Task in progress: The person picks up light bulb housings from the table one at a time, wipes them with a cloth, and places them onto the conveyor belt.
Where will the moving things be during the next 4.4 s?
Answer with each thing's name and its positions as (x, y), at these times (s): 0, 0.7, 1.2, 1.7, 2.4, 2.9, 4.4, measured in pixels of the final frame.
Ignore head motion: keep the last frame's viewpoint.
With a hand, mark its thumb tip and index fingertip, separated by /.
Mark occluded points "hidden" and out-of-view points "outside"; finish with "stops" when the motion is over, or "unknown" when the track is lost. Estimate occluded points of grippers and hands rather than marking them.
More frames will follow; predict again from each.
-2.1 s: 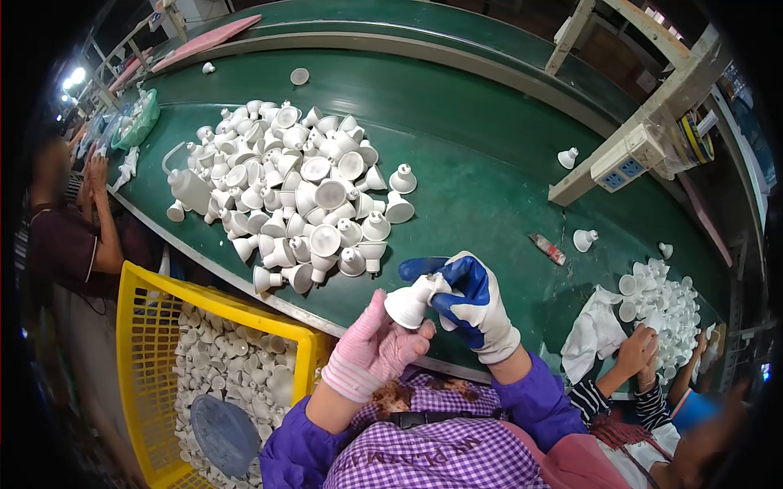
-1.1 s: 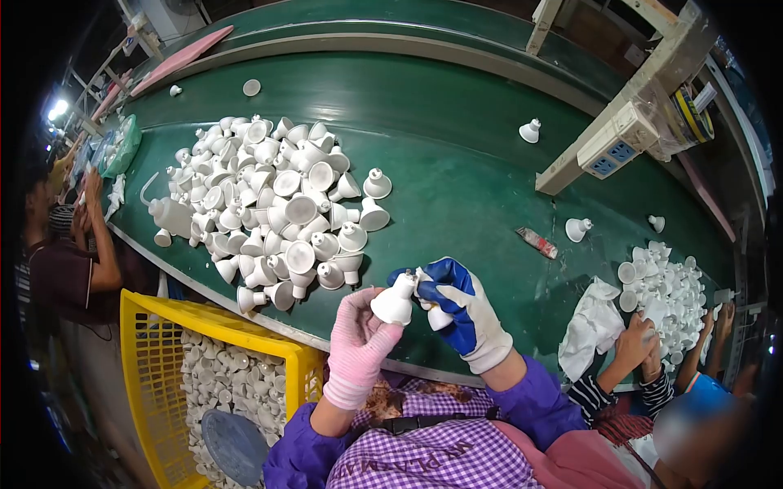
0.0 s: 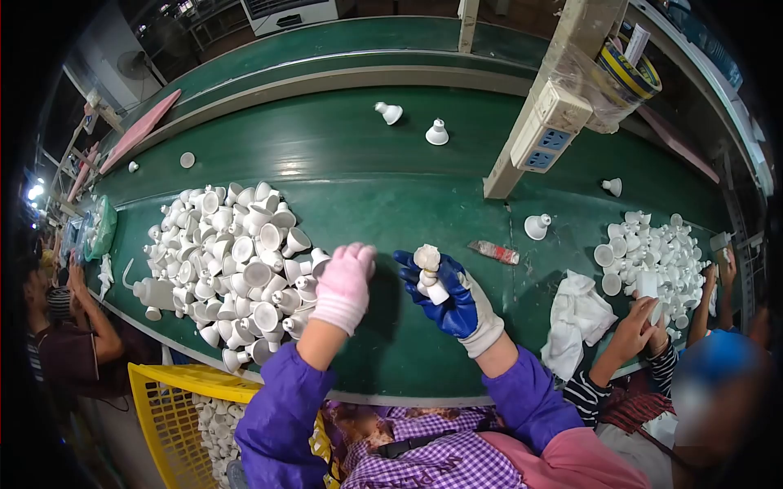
small white wiping cloth: (429, 269) (407, 302) (359, 349) (375, 350) (376, 349) (374, 358) (363, 364)
white bulb housing: hidden (365, 328) (335, 348) (342, 355) (348, 354) (351, 356) (356, 347)
left hand: (363, 272)/(370, 251) (357, 343)/(364, 311) (324, 371)/(330, 330) (317, 373)/(337, 333) (358, 374)/(335, 338) (367, 374)/(338, 343) (363, 375)/(328, 343)
right hand: (445, 263)/(418, 250) (422, 293)/(399, 288) (367, 353)/(366, 336) (354, 362)/(364, 346) (360, 358)/(364, 338) (356, 366)/(369, 353) (359, 368)/(365, 351)

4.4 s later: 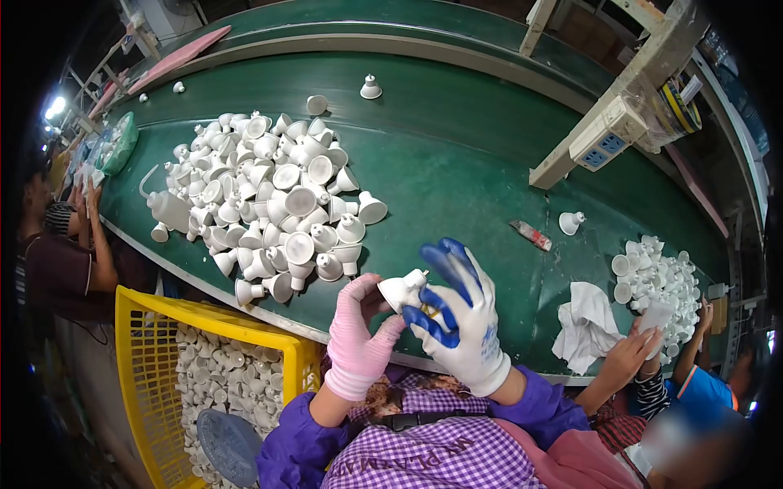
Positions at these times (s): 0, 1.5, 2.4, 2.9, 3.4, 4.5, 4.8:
small white wiping cloth: (422, 302) (427, 321) (412, 318) (404, 317) (369, 283) (465, 218) (464, 223)
white bulb housing: (403, 291) (383, 320) (354, 320) (343, 325) (339, 299) (419, 149) (434, 123)
left hand: (405, 321)/(376, 281) (381, 356)/(358, 297) (351, 325)/(347, 303) (340, 350)/(329, 299) (339, 311)/(331, 295) (418, 173)/(402, 158) (379, 219)/(382, 199)
right hand: (417, 306)/(426, 289) (394, 298)/(375, 323) (393, 341)/(380, 318) (384, 303)/(364, 310) (357, 286)/(374, 272) (467, 227)/(469, 218) (469, 228)/(469, 220)

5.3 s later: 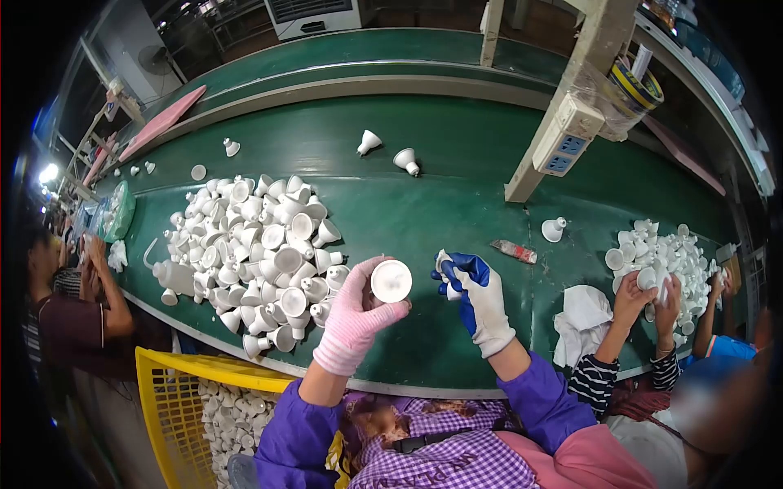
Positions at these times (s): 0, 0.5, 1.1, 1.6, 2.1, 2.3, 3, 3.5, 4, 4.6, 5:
small white wiping cloth: (445, 270) (418, 284) (396, 299) (387, 325) (380, 331) (380, 328) (384, 330) (383, 345) (374, 343) (379, 332) (390, 345)
white bulb housing: (390, 281) (351, 316) (338, 331) (341, 341) (356, 337) (358, 338) (369, 347) (362, 342) (362, 337) (369, 347) (379, 336)
left hand: (407, 308)/(388, 262) (381, 337)/(351, 288) (366, 336)/(339, 302) (317, 324)/(356, 328) (355, 335)/(354, 327) (372, 341)/(345, 327) (350, 327)/(389, 342) (338, 329)/(374, 339) (339, 328)/(375, 336) (355, 331)/(383, 347) (368, 332)/(374, 330)
right hand: (449, 264)/(445, 261) (424, 286)/(420, 276) (402, 308)/(398, 293) (386, 336)/(387, 313) (379, 340)/(379, 325) (377, 331)/(383, 324) (381, 338)/(385, 326) (374, 351)/(378, 336) (370, 347)/(376, 332) (376, 340)/(381, 329) (374, 348)/(383, 332)

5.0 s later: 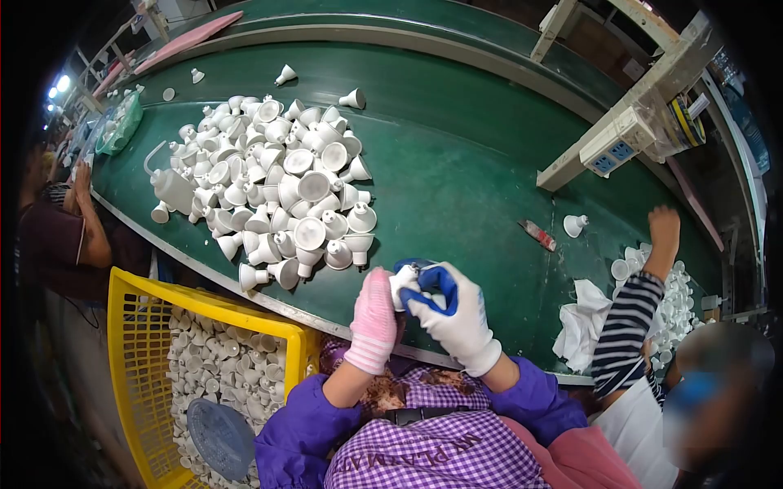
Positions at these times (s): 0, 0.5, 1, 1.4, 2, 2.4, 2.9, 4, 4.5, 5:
small white wiping cloth: (423, 296) (437, 283) (429, 301) (419, 287) (407, 292) (425, 294) (424, 302) (437, 287) (423, 296) (423, 290)
white bulb housing: (403, 286) (412, 292) (404, 279) (396, 282) (387, 276) (392, 280) (390, 286) (402, 300) (395, 286) (391, 293)
left hand: (389, 281)/(392, 281) (374, 270)/(429, 282) (384, 282)/(399, 275) (358, 274)/(407, 279) (366, 279)/(377, 271) (372, 289)/(377, 272) (399, 315)/(367, 280) (362, 286)/(412, 296) (401, 312)/(378, 284) (362, 296)/(387, 288)
right hand: (405, 296)/(417, 281) (430, 290)/(445, 283) (417, 300)/(423, 290) (422, 302)/(423, 272) (413, 314)/(413, 276) (407, 305)/(420, 278) (400, 311)/(414, 292) (423, 292)/(438, 283) (408, 297)/(419, 290) (408, 299)/(419, 288)

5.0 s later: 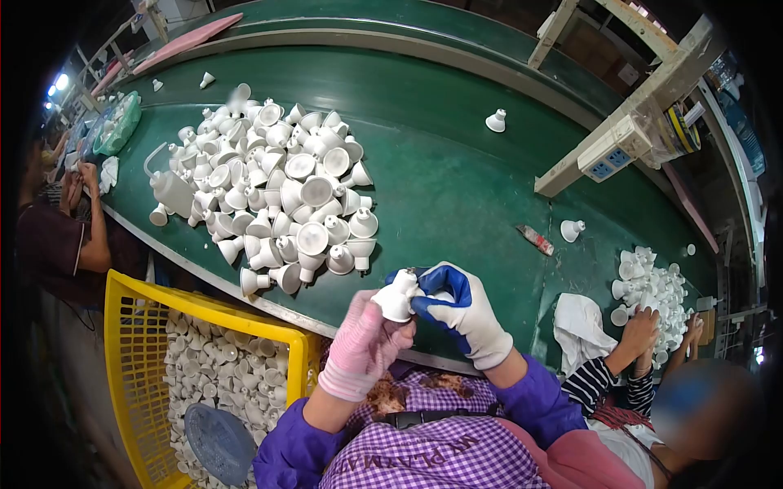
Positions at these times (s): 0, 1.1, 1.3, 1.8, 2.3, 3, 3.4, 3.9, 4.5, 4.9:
small white wiping cloth: (428, 295) (427, 295) (417, 292) (415, 292) (413, 279) (397, 280) (475, 261) (449, 273) (446, 271) (421, 269)
white bulb housing: (396, 297) (375, 290) (367, 290) (354, 283) (344, 266) (326, 285) (384, 256) (402, 57) stops
white bulb housing: (361, 252) (361, 252) (361, 252) (361, 252) (361, 252) (361, 252) (361, 252) (361, 252) (405, 274) hidden
left hand: (368, 301)/(392, 293) (390, 310)/(383, 281) (396, 318)/(371, 281) (365, 294)/(381, 277) (361, 292)/(369, 272) (389, 325)/(371, 284) (416, 274)/(398, 246) (363, 275)/(339, 243) (413, 294)/(389, 261) (422, 288)/(404, 261)
right hand: (413, 304)/(424, 292) (410, 308)/(423, 293) (404, 302)/(418, 290) (402, 300)/(419, 290) (400, 283)/(406, 274) (398, 295)/(405, 265) (482, 243)/(474, 248) (454, 261)/(446, 254) (448, 271)/(445, 259) (417, 271)/(423, 256)

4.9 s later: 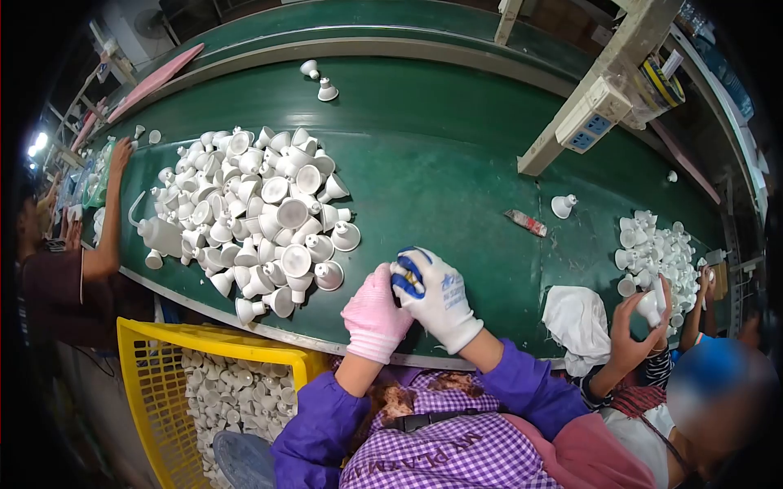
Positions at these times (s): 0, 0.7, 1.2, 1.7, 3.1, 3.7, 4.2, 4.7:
small white wiping cloth: (405, 275) (416, 282) (431, 287) (431, 286) (431, 291) (426, 301) (431, 279) (439, 286)
white bulb housing: hidden hidden (386, 288) (389, 280) (393, 288) (394, 285) (404, 291) (417, 302)
left hand: (412, 293)/(389, 268) (387, 278)/(396, 286) (356, 279)/(382, 273) (355, 276)/(400, 274) (358, 277)/(411, 281) (370, 285)/(398, 280) (394, 301)/(402, 285) (395, 306)/(417, 298)
right hand: (400, 278)/(405, 262) (415, 286)/(412, 272) (434, 285)/(422, 270) (434, 284)/(424, 277) (429, 296)/(424, 279) (411, 307)/(417, 286) (427, 292)/(431, 278) (438, 289)/(441, 277)

